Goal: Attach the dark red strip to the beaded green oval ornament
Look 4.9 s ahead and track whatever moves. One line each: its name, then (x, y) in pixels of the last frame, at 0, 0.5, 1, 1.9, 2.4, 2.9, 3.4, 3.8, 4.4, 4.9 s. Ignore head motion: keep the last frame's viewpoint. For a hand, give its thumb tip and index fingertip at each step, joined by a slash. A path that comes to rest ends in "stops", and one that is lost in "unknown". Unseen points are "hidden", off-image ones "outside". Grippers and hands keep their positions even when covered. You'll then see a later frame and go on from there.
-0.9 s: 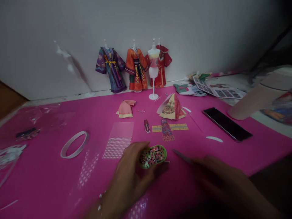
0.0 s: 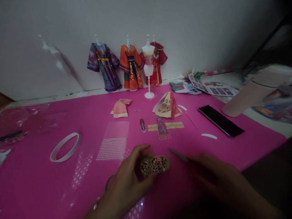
small scissors with red handles: (187, 159) (187, 160) (187, 160) (190, 175) (185, 177) (188, 174) (188, 174) (187, 175) (186, 174) (193, 172)
green oval tray of colorful beads: (155, 165) (154, 165) (155, 164) (155, 165) (155, 166) (155, 166) (155, 166) (155, 166) (154, 164) (140, 150)
left hand: (150, 172)/(151, 147) (150, 171)/(151, 147) (149, 170)/(151, 148) (153, 169)/(154, 151) (153, 171)/(155, 152) (154, 171)/(155, 152) (153, 171)/(155, 152) (153, 171)/(154, 151) (152, 170)/(154, 150) (140, 154)/(137, 141)
right hand: (197, 173)/(187, 160) (198, 174)/(186, 160) (197, 174)/(185, 160) (210, 183)/(194, 179) (204, 182)/(188, 180) (208, 180)/(192, 177) (206, 178)/(190, 176) (205, 177)/(192, 178) (202, 177)/(189, 178) (209, 182)/(201, 185)

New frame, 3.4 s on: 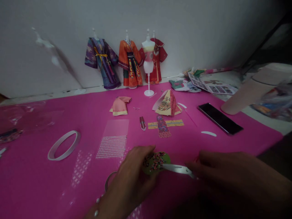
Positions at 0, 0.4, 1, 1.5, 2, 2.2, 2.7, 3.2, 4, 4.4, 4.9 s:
small scissors with red handles: (188, 171) (188, 171) (186, 171) (193, 169) (192, 170) (192, 170) (191, 171) (194, 170) stops
green oval tray of colorful beads: (156, 163) (156, 163) (155, 162) (140, 148) stops
left hand: (154, 169)/(155, 149) (154, 169)/(155, 149) (152, 167)/(154, 148) (140, 152)/(137, 139) (158, 170)/(167, 165) (164, 177)/(170, 169) (159, 180)/(170, 170) (158, 180)/(165, 170) (156, 190)/(170, 176) (158, 186)/(168, 176) (163, 187)/(171, 174)
right hand: (206, 175)/(191, 173) (205, 173)/(193, 175) (203, 173)/(190, 174) (209, 178)/(201, 181) (207, 179)/(198, 181) (206, 180)/(197, 181) (207, 180)/(197, 182) (205, 179)/(196, 179) (208, 181)/(201, 184) (206, 180)/(201, 183) (207, 178)/(200, 182)

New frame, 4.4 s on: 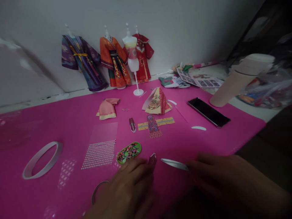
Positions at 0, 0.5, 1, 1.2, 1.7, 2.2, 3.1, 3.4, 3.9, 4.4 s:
small scissors with red handles: (187, 167) (186, 167) (175, 162) (173, 161) stops
left hand: (150, 190)/(160, 179) (155, 192)/(162, 176) (156, 193)/(161, 175) (157, 190)/(160, 175) (158, 193)/(160, 178) (160, 193)/(161, 176) (158, 191)/(161, 176) (157, 192)/(160, 177) (160, 192)/(161, 176) (159, 194)/(159, 179)
right hand: (198, 178)/(193, 181) (198, 175)/(192, 180) (191, 168)/(185, 172) (188, 167)/(180, 169) (187, 166)/(181, 170) (185, 167)/(180, 170) (185, 167)/(179, 167) (185, 167)/(179, 168) (184, 166)/(178, 168) (184, 166)/(177, 167)

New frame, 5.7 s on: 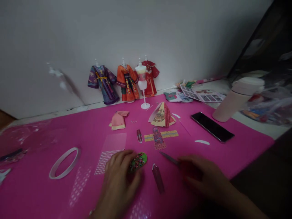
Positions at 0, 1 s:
small scissors with red handles: (177, 162) (179, 155)
right hand: (187, 175)/(177, 162) (187, 163)/(180, 154)

